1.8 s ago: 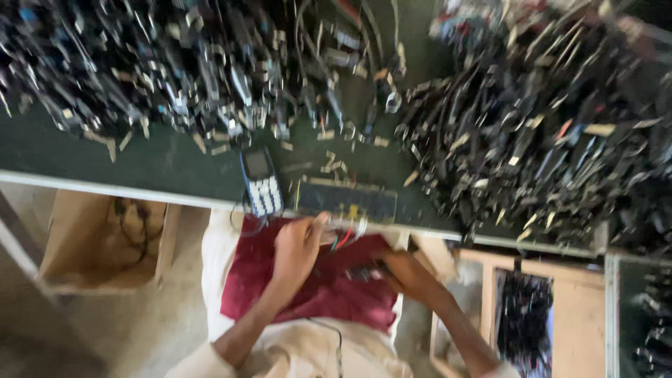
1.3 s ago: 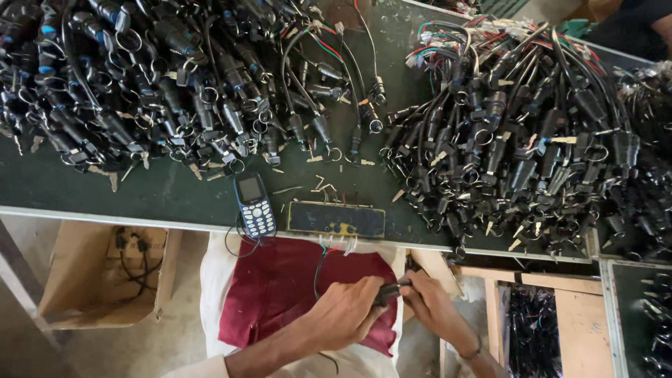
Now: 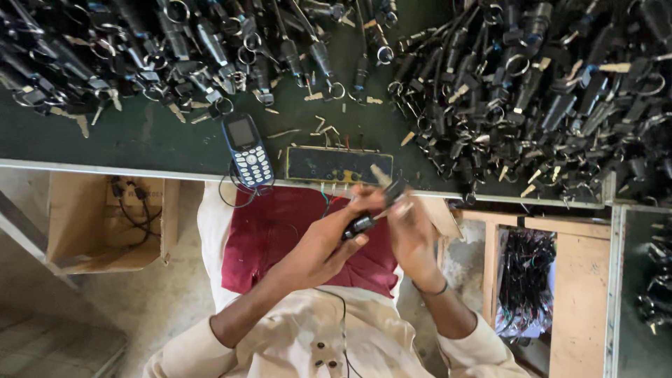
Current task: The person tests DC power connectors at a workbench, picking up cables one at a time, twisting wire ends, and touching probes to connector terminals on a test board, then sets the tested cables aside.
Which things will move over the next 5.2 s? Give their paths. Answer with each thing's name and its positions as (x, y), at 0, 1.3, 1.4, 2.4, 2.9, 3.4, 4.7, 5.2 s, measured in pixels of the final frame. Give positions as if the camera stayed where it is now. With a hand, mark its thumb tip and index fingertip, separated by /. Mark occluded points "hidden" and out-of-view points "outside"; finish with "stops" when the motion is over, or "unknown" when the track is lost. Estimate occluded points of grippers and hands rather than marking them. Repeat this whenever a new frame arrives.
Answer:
black ignition switch with cable: hidden hidden outside (336, 209) (340, 219) (337, 228) (335, 229) (337, 234)
left hand: (361, 240)/(366, 214) (336, 218)/(352, 177) (343, 227)/(357, 195) (336, 207)/(346, 214) (344, 220)/(348, 222) (345, 230)/(348, 235) (347, 234)/(350, 239) (342, 236)/(346, 239)

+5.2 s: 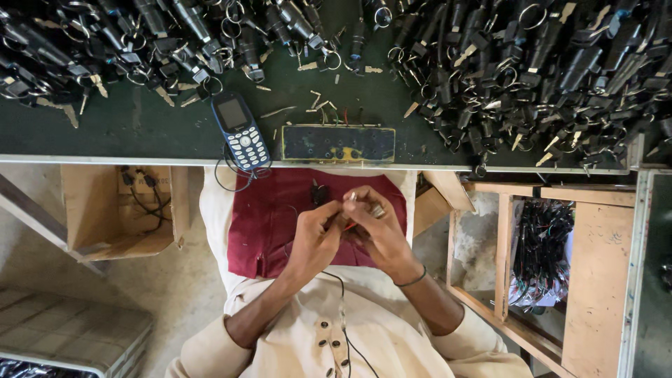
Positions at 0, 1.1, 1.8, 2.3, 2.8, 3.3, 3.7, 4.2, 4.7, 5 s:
black ignition switch with cable: (338, 213) (336, 206) (338, 205) (340, 193) (342, 190) (342, 189) (344, 188) (336, 193) stops
left hand: (344, 215)/(348, 218) (338, 188)/(341, 187) (342, 187)/(345, 187) (344, 180)/(346, 182) (345, 177)/(350, 181) (346, 176)/(350, 178) (344, 174)/(348, 179) (335, 177)/(334, 189) (341, 176)/(341, 196) (341, 177)/(338, 192)
right hand: (351, 204)/(354, 207) (377, 187)/(367, 180) (367, 189)/(362, 203) (360, 174)/(356, 189) (359, 174)/(354, 192) (363, 169)/(358, 187) (361, 171)/(357, 192) (349, 173)/(344, 183) (351, 171)/(347, 179) (350, 172)/(348, 179)

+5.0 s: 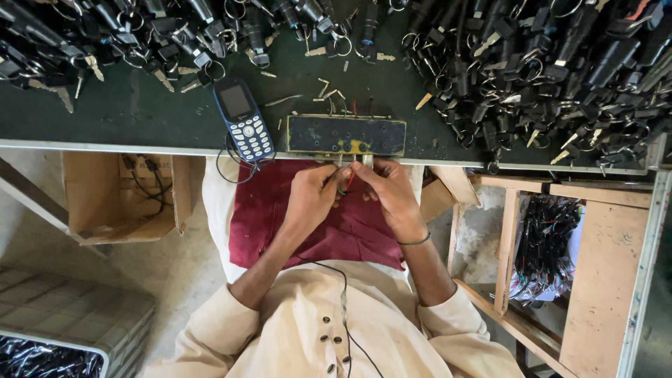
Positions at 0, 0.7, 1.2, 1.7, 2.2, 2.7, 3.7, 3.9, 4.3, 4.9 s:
black ignition switch with cable: (343, 187) (340, 181) (340, 182) (339, 182) (340, 184) (345, 190) (349, 222) (327, 201) stops
pair of keys on a ring: hidden hidden hidden hidden hidden hidden (407, 229) (397, 225) (398, 215) (405, 210)
left hand: (347, 170)/(343, 185) (328, 171)/(319, 187) (333, 170)/(324, 182) (331, 165)/(323, 180) (327, 166)/(325, 175) (335, 165)/(348, 180) (332, 167)/(321, 188) (382, 236)/(389, 207) (381, 228)/(373, 212) (372, 227)/(377, 210)
right hand: (356, 164)/(353, 172) (354, 164)/(351, 170) (354, 164)/(350, 169) (354, 164)/(350, 171) (333, 182)/(325, 183) (355, 194)/(340, 168) (392, 235)/(394, 233) (385, 231)/(384, 218) (397, 221)/(394, 226) (401, 216)/(402, 210)

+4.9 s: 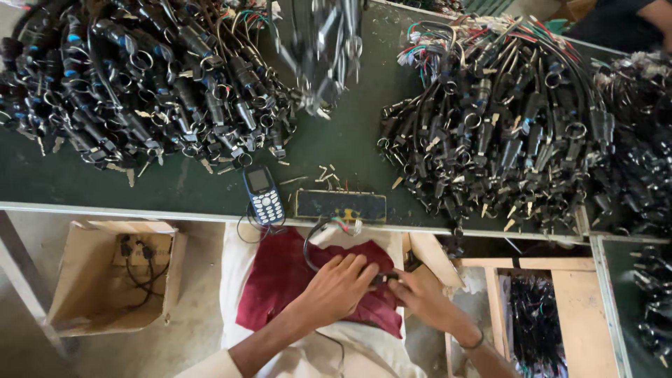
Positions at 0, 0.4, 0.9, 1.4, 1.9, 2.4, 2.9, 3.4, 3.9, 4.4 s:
black ignition switch with cable: (320, 270) (323, 271) (313, 268) (309, 265) (318, 265) (327, 273) (336, 271) (324, 271) (323, 267) (338, 220)
pair of keys on a ring: (393, 278) (397, 273) (384, 283) (378, 280) (392, 278) (401, 286) (443, 239) (415, 239) (399, 248) hidden
left hand: (365, 287)/(369, 271) (373, 291)/(371, 278) (357, 305)/(363, 276) (352, 287)/(359, 270) (370, 289)/(366, 272) (382, 299)/(376, 276) (381, 291)/(380, 267) (369, 286)/(369, 263) (361, 277)/(366, 250) (352, 243)/(361, 229)
right hand: (390, 283)/(390, 280) (396, 281)/(397, 290) (384, 293)/(389, 291) (376, 277)/(379, 297) (401, 286)/(396, 277) (406, 297)/(400, 283) (451, 248)/(436, 237) (410, 247)/(396, 245) (387, 252)/(376, 241) (427, 252)/(415, 241)

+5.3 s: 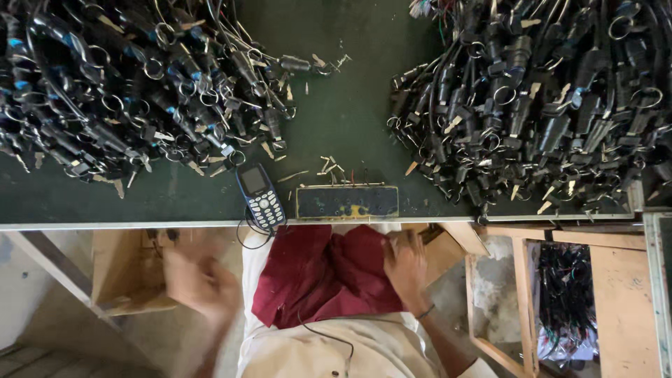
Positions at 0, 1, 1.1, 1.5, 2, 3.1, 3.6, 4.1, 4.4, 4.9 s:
black ignition switch with cable: hidden hidden hidden hidden hidden (357, 243) (347, 256) (349, 254) (356, 265) (355, 266)
left hand: (216, 250)/(222, 232) (258, 273)/(254, 273) (256, 277)/(252, 275) (251, 292)/(246, 280) (315, 268)/(318, 267) (359, 241)/(369, 241) (358, 253)/(365, 244) (356, 252)/(369, 244) (361, 257)/(367, 251) (361, 256)/(358, 247)
right hand: (384, 244)/(390, 235) (414, 217)/(416, 208) (413, 226)/(419, 215) (413, 267)/(421, 251) outside (408, 236)/(387, 229) (376, 256)/(370, 229) (393, 260)/(381, 256) (384, 249)/(378, 242) (383, 248)/(384, 233)

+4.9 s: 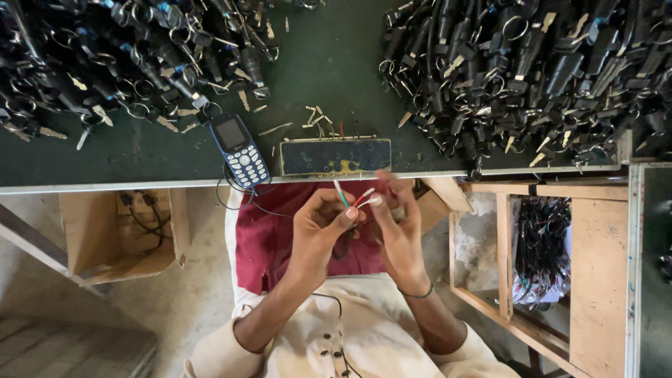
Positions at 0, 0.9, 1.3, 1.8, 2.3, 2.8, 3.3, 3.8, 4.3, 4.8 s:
black ignition switch with cable: (346, 220) (347, 226) (340, 226) (343, 227) (340, 228) (341, 229) (339, 228) (344, 234) stops
left hand: (353, 210)/(349, 201) (355, 211)/(361, 213) (350, 215)/(355, 219) (355, 214)/(357, 217) (352, 220)/(354, 218) (354, 218)/(356, 216) (349, 215)/(351, 220) (343, 193)/(343, 199) (346, 190)/(338, 201) (347, 192)/(340, 204)
right hand: (375, 202)/(376, 187) (365, 198)/(355, 199) (358, 209)/(357, 211) (365, 200)/(353, 196) (357, 205)/(358, 210) (360, 204)/(361, 213) (357, 210)/(359, 208) (376, 199)/(365, 203) (377, 197)/(366, 203) (372, 198)/(366, 211)

